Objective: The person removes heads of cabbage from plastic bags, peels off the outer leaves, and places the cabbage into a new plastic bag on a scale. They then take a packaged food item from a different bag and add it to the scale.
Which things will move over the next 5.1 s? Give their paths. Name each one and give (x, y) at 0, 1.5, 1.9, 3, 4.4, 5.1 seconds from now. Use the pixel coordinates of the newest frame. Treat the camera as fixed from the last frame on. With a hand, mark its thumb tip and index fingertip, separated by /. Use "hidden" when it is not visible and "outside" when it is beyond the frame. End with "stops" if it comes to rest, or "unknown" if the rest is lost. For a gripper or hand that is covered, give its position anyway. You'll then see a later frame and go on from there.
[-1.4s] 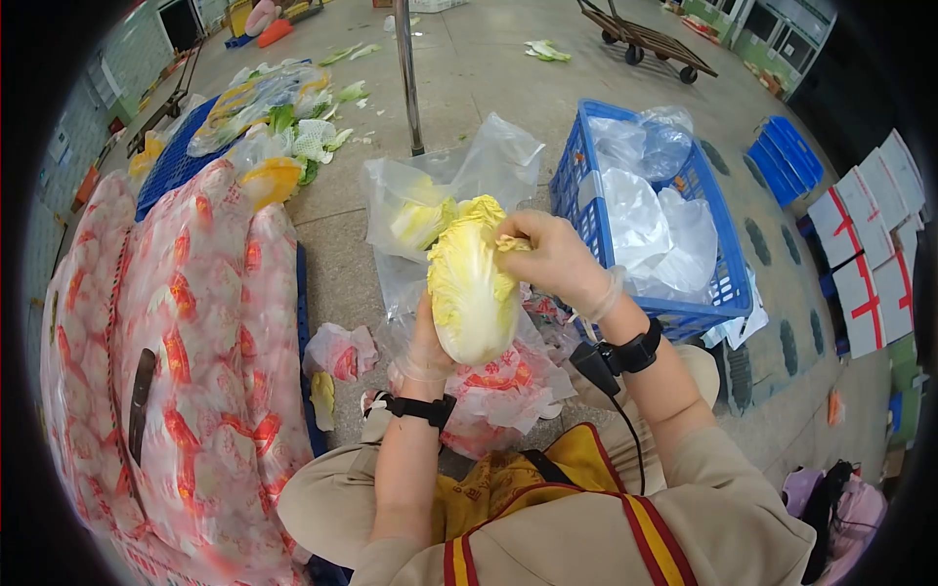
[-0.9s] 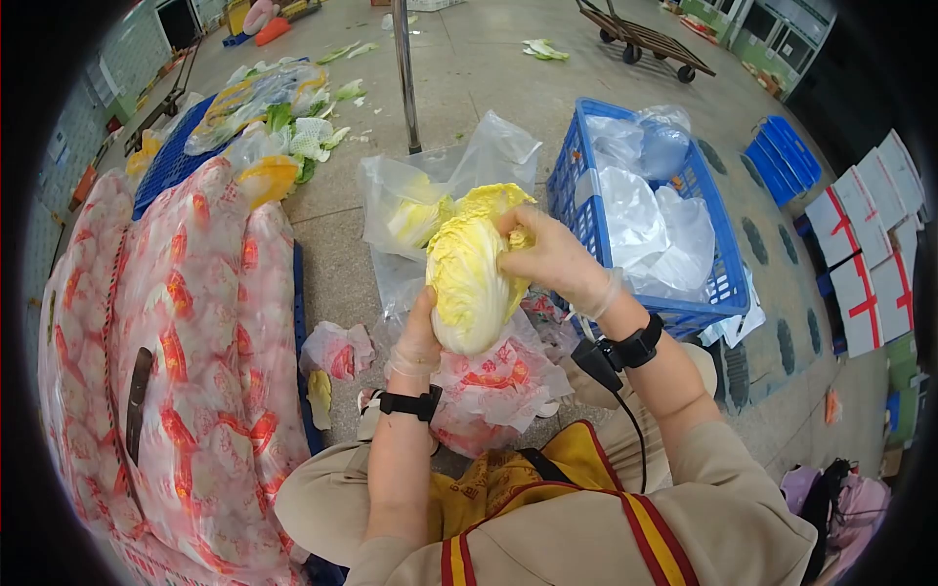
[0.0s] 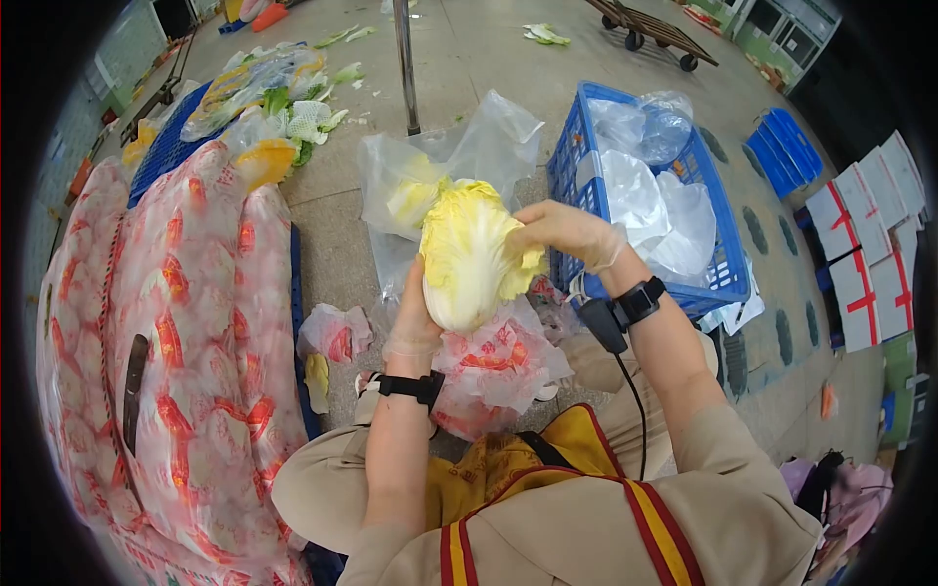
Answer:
yellow napa cabbage: (466, 259) (451, 225) (485, 185) (425, 215) (405, 254) (405, 254)
clear plastic bag: (444, 168) (444, 168) (444, 168) (417, 166) (432, 206) (432, 206)
large clear printed plastic sack: (539, 305) (539, 305) (539, 305) (539, 305) (539, 305) (475, 332)
bunch of crumpled red-printed wrappers: (495, 369) (495, 369) (495, 369) (495, 369) (455, 363) (492, 391)
outer cabbage leaf: (520, 261) (592, 40) (547, 34) stops
left hand: (419, 251)/(452, 239) (415, 222)/(420, 204) (387, 138)/(353, 135) (371, 156)/(379, 143) (306, 309)/(302, 293) (462, 410)/(459, 404)
right hand: (509, 237)/(501, 243) (481, 215)/(478, 178) (540, 156)/(499, 145) (422, 225)/(422, 176) (491, 390)/(489, 380) (476, 357)/(484, 355)

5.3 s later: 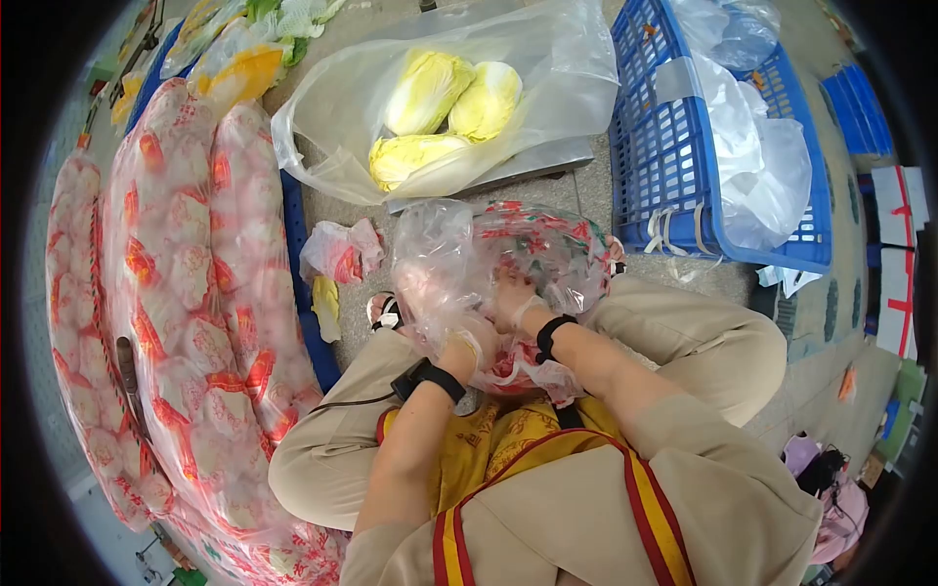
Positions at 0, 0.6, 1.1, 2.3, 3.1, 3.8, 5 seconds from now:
yellow napa cabbage: hidden (538, 245) (450, 256) (454, 262) (496, 296) (445, 333) (482, 251)
red-printed plastic wrapper: hidden (538, 245) (450, 256) (454, 262) (491, 314) (455, 320) (467, 271)
large clear printed plastic sack: (495, 264) (508, 210) (578, 221) (579, 244) stops
left hand: (489, 357)/(491, 339) (500, 270)/(494, 263) (407, 273)/(443, 235) (399, 274)/(443, 236) (423, 325)/(489, 253) (374, 344)/(476, 282) (435, 289)/(503, 252)
right hand: (494, 312)/(498, 276) (546, 252)/(530, 205) (578, 299)/(572, 283) (518, 218)/(497, 171) (546, 299)/(531, 301) (610, 128)/(542, 128) (487, 410)/(490, 385)

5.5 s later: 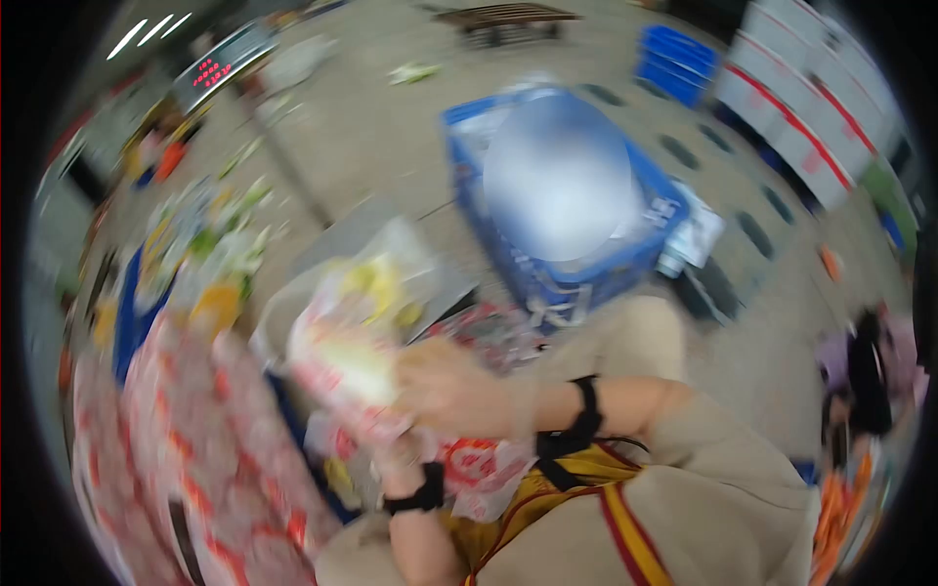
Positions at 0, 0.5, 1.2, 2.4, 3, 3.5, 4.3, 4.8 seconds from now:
yellow napa cabbage: (352, 366) hidden hidden (350, 365) (357, 367) (357, 367) (418, 371) (413, 372)
red-printed plastic wrapper: (349, 366) (364, 362) (361, 340) (372, 360) (385, 360) (387, 363) (422, 370) (414, 369)
right hand: (415, 423)/(393, 403) (411, 416)/(412, 396) (404, 411)/(405, 412) (438, 366)/(449, 367) (440, 381)/(436, 368) (448, 359)/(439, 349) (455, 314)/(443, 317) (451, 362)/(435, 320)

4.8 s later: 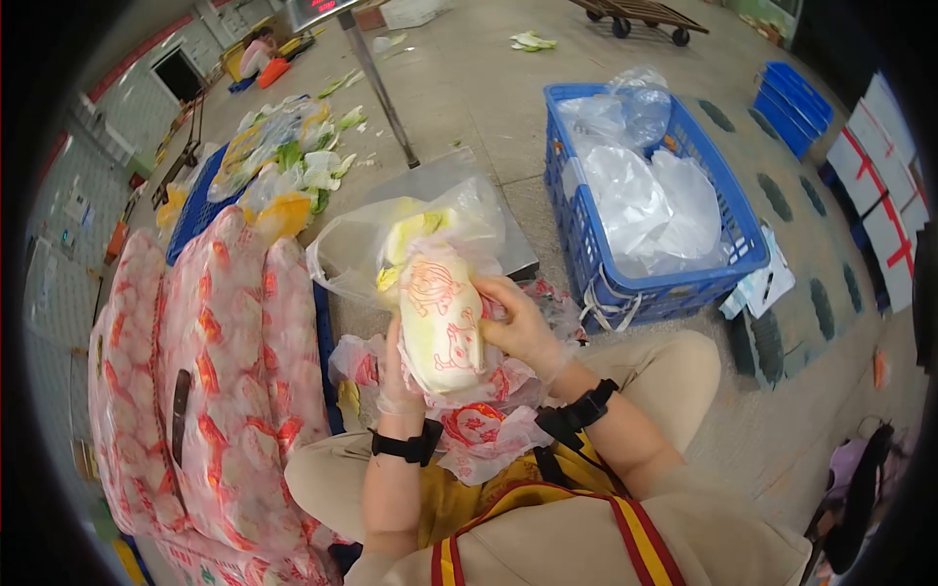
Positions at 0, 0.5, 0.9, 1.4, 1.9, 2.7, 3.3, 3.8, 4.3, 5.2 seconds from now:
yellow napa cabbage: (441, 321) (449, 339) (459, 344) (448, 339) (449, 340) (444, 332) (488, 390) (392, 349) (495, 323) (375, 225)
red-printed plastic wrapper: (443, 318) (438, 340) (442, 335) (431, 328) (428, 307) (425, 286) (520, 244) (507, 375) hidden hidden
left hand: (397, 313)/(427, 295) (409, 334)/(437, 319) (411, 333)/(443, 318) (401, 335)/(436, 316) (404, 331)/(430, 317) (436, 330)/(419, 308) (431, 382)/(479, 366) (382, 357)/(403, 326) (425, 337)/(444, 346) (321, 263)/(306, 258)
right hand: (479, 323)/(478, 278) (476, 324)/(475, 311) (472, 318)/(461, 309) (468, 318)/(463, 318) (464, 327)/(458, 323) (462, 327)/(475, 304) (580, 173)/(570, 169) (528, 354)/(528, 348) (503, 294)/(470, 299) (358, 243)/(378, 175)

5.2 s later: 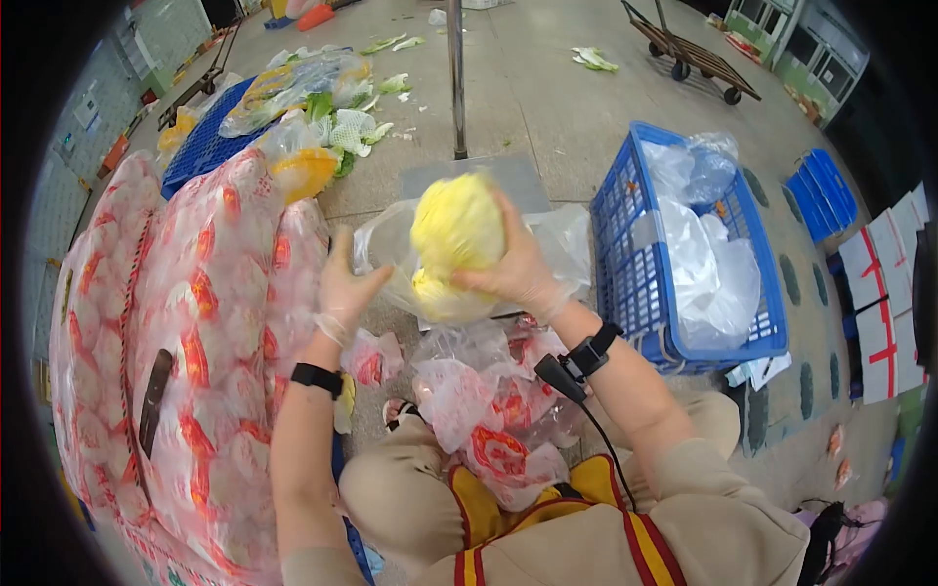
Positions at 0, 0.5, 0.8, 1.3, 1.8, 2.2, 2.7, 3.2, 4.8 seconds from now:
yellow napa cabbage: (459, 231) (446, 248) (457, 251) stops
yellow napa cabbage: hidden hidden hidden hidden hidden hidden hidden (442, 396) (388, 407)
red-printed plastic wrapper: hidden hidden hidden hidden hidden hidden hidden (442, 396) (390, 405)
large clear printed plastic sack: (491, 352) (491, 352) (491, 352) (516, 381) (509, 375) (496, 366) (477, 370) (481, 376) (503, 367)
left hand: (376, 258)/(353, 245) (372, 226)/(385, 239) (379, 255)/(380, 252) (493, 429)/(496, 406) (492, 428)/(485, 417) (480, 430)/(469, 416) (448, 379)/(445, 370) (433, 369)/(430, 365) (350, 351)/(391, 348)
right hand: (462, 261)/(502, 180) (457, 269)/(445, 222) (513, 348)/(511, 354) (539, 458)/(540, 444) (532, 421)/(543, 416) (450, 382)/(448, 386) (446, 416)/(454, 417) (463, 396)/(458, 397) (522, 394)/(521, 394)

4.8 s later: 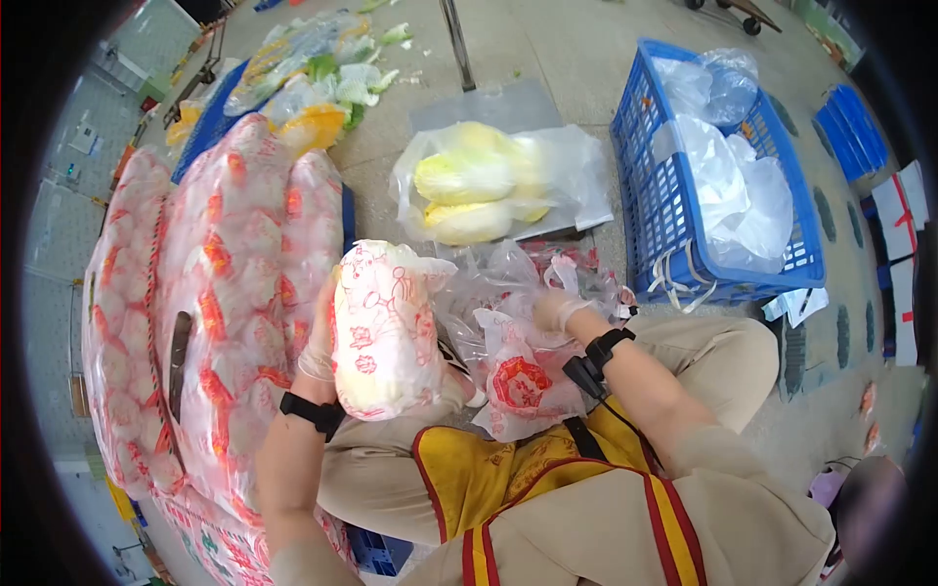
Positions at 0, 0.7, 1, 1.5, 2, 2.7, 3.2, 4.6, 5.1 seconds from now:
yellow napa cabbage: (385, 330) (470, 345) (529, 369) (490, 381) (498, 372) (492, 352) (504, 360) (453, 356) hidden
red-printed plastic wrapper: (387, 327) (465, 345) (533, 382) (516, 392) (516, 377) (510, 367) (503, 371) (448, 358) (502, 360)
large clear printed plastic sack: (520, 290) (540, 282) (548, 279) (561, 273) (561, 273) (561, 273) (561, 273) (561, 273) hidden
left hand: (341, 274)/(387, 268) (389, 335)/(478, 296) (465, 353)/(495, 312) (457, 344)/(473, 315) (492, 343)/(510, 320) (464, 342)/(491, 317) (444, 339)/(496, 310) (411, 357)/(454, 337) unknown
right hand: (543, 319)/(543, 319) (500, 301)/(487, 285) (575, 345)/(553, 282) (567, 385)/(557, 379) (556, 352)/(551, 345) (607, 358)/(585, 337) (563, 363)/(560, 357) (483, 336)/(482, 339) (570, 325)/(571, 321)

